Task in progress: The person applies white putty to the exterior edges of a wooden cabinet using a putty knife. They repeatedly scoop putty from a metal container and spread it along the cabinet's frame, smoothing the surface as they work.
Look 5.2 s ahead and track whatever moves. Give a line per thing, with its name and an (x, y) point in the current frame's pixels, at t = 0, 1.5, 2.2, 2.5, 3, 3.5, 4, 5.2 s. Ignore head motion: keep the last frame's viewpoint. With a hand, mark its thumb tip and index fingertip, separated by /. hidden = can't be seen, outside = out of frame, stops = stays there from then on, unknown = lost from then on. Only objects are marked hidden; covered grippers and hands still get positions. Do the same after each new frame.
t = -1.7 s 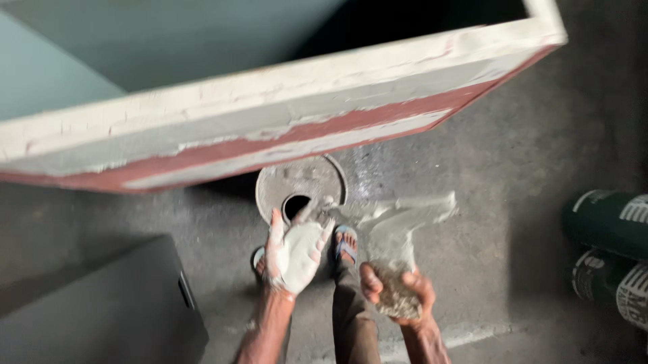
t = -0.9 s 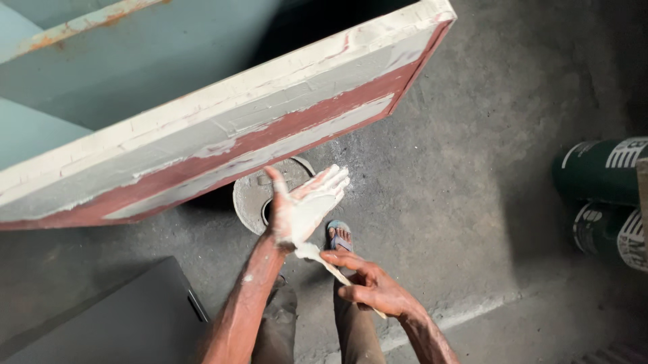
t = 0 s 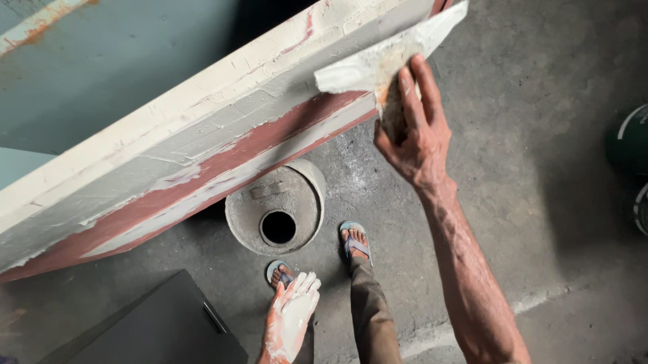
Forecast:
wide putty knife: (390, 73) (364, 75) (377, 71) (374, 66) (358, 131) (321, 274) (427, 134) (342, 290)
lump of white putty: (295, 318) (297, 322) (299, 325) (298, 317) (296, 297) (312, 231) (289, 280) (321, 262)
left hand: (277, 284)/(305, 275) (276, 290)/(303, 281) (282, 292)/(308, 282) (283, 292)/(309, 283) (274, 268)/(297, 246) (282, 230)/(320, 206) (253, 257)/(288, 231) (292, 243)/(335, 229)
right hand: (385, 120)/(407, 74) (352, 124)/(369, 80) (366, 109)/(386, 69) (359, 110)/(386, 76) (359, 177)/(373, 131) (350, 323)/(340, 280) (429, 148)/(428, 131) (361, 336)/(355, 286)

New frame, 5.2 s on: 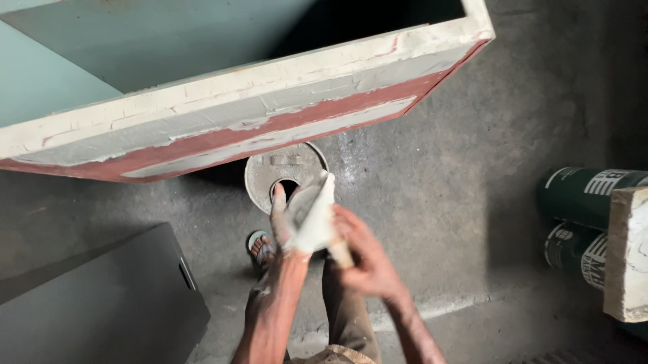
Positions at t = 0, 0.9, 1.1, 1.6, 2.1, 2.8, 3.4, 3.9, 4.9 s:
wide putty knife: (324, 229) (437, 72) (374, 123) (347, 223) (459, 66) (325, 179) (410, 116) (412, 72) (392, 153)
lump of white putty: (303, 205) (272, 291) (282, 254) (308, 194) (274, 275) (278, 215) (267, 228) (274, 283) (262, 224)
left hand: (275, 186)/(320, 174) (239, 264)/(270, 245) (254, 226)/(284, 210) (273, 166)/(312, 146) (245, 247)/(276, 230) (249, 183)/(281, 166) (230, 205)/(270, 182) (242, 262)/(271, 241) (216, 203)/(260, 172)
right hand: (340, 270)/(337, 225) (423, 95)/(440, 71) (377, 140)/(382, 103) (355, 253)/(347, 219) (457, 78)/(474, 57) (325, 214)/(329, 164) (409, 131)/(411, 116) (399, 95)/(421, 74) (395, 169)/(395, 152)

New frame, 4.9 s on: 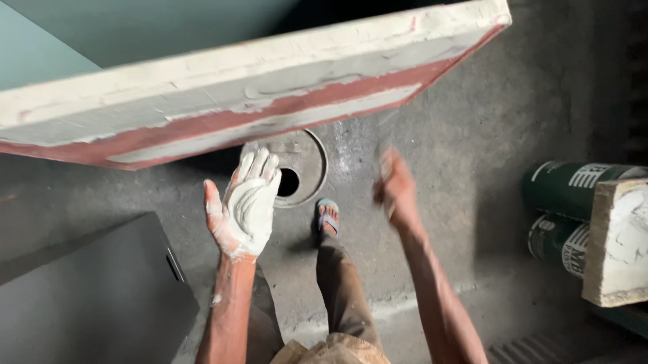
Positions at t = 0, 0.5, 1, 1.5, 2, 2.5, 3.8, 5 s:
wide putty knife: (388, 147) (465, 44) (283, 135) (283, 249) (445, 96) (325, 113) (471, 76) (178, 305)
lump of white putty: (252, 209) (256, 271) (226, 256) (268, 217) (247, 287) (222, 322) (238, 292) (164, 287)
left hand: (204, 183)/(252, 154) (222, 247)/(257, 225) (187, 227)/(222, 203) (227, 208)/(266, 181) (210, 260)/(248, 235) (184, 301)/(218, 272) (200, 273)/(237, 246) (130, 290)/(151, 258)
right hand: (391, 163)/(389, 147) (461, 59)/(479, 37) (286, 162)/(291, 124) (306, 291)/(296, 247) (444, 108)/(441, 93) (312, 131)/(332, 108) (475, 86)/(470, 79) (209, 333)/(186, 302)

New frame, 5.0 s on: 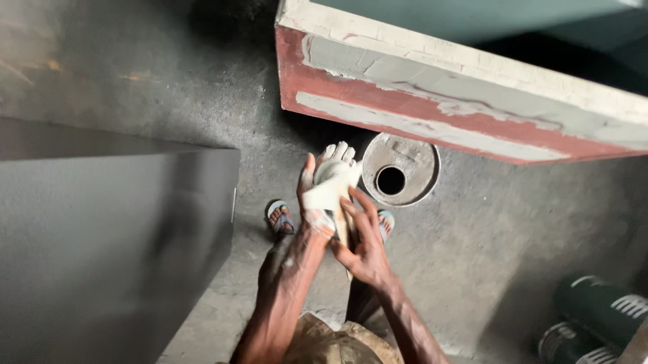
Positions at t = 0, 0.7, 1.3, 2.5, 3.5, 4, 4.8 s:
wide putty knife: (335, 198) outside outside (398, 174) (458, 29) (517, 159) (435, 181)
lump of white putty: (329, 174) (351, 191) (347, 191) (344, 169) (323, 205) (356, 184) (341, 171)
left hand: (299, 155)/(333, 140) (323, 175)/(343, 159) (322, 173)/(342, 159) (307, 154)/(338, 129) (300, 185)/(321, 173) (338, 162)/(361, 153) (317, 148)/(348, 136)
right hand: (346, 241)/(353, 200) (436, 19)/(405, 0) outside (406, 203)/(401, 173) (474, 52)/(459, 34) (515, 171)/(521, 134) (437, 196)/(427, 188)

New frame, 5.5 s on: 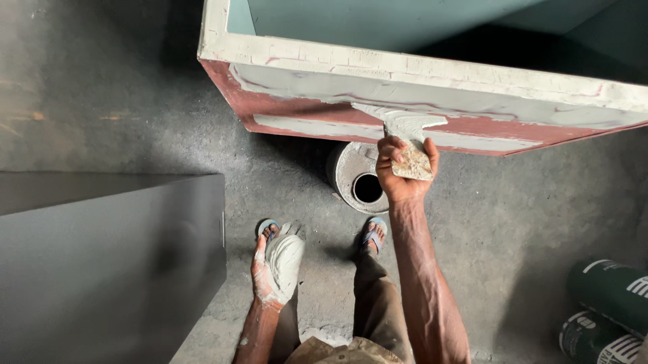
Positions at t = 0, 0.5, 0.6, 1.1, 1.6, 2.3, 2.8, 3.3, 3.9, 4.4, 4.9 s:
wide putty knife: (406, 132) (435, 221) (429, 230) (379, 234) (353, 268) (367, 260) (387, 205) (518, 166) (519, 110) (368, 85) (318, 161)
lump of white putty: (285, 261) (322, 227) (332, 228) (324, 209) (338, 244) (355, 251) (381, 186) (406, 185) (374, 230) (333, 252) (284, 247)
left hand: (260, 238)/(276, 230) (295, 198)/(334, 189) (305, 188)/(350, 187) (287, 179)/(335, 163) (347, 199)/(381, 191) (314, 156)/(365, 180) (354, 166)/(404, 170) (386, 155)/(414, 150) (351, 204)/(373, 198) (305, 239)/(328, 222) (253, 244)/(276, 214)
right hand: (431, 139)/(407, 137) (472, 241)/(428, 226) (451, 259)/(413, 234) (379, 270)/(378, 226) (383, 264)/(340, 256) (404, 263)/(363, 258) (392, 253)/(399, 209) (515, 197)/(520, 171) (527, 144)/(518, 120) (384, 115)/(368, 100) (338, 188)/(317, 160)

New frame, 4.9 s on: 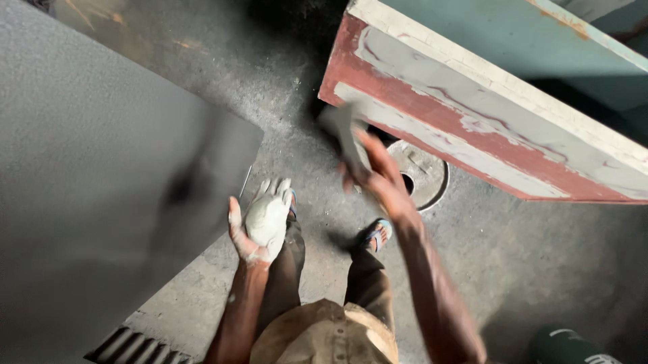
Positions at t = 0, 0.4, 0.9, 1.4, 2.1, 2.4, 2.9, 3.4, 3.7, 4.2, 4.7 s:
wide putty knife: (349, 140) (395, 237) (356, 264) (313, 263) (281, 206) (330, 225) (352, 234) (297, 236) (353, 216) (356, 132) (359, 99)
lump of white putty: (265, 219) (309, 210) (343, 239) (309, 244) (281, 183) (253, 169) (263, 191) (313, 181) (262, 181) (244, 217) (250, 211)
left hand: (232, 201)/(273, 179) (288, 176)/(336, 172) (368, 196)/(388, 203) (293, 143)/(347, 172) (257, 154)/(307, 155) (232, 124)/(285, 123) (246, 147)/(299, 155) (317, 133)/(346, 163) (265, 143)/(289, 157) (238, 181)/(268, 188) (245, 177)/(271, 187)
right hand: (358, 180)/(349, 139) (404, 254)/(386, 233) (378, 273)/(340, 252) (353, 282)/(311, 257) (274, 256)/(288, 212) (328, 238)/(337, 213) (355, 259)/(339, 240) (305, 271)/(309, 233) (367, 234)/(342, 224) (371, 147)/(351, 132) (374, 116)/(360, 106)

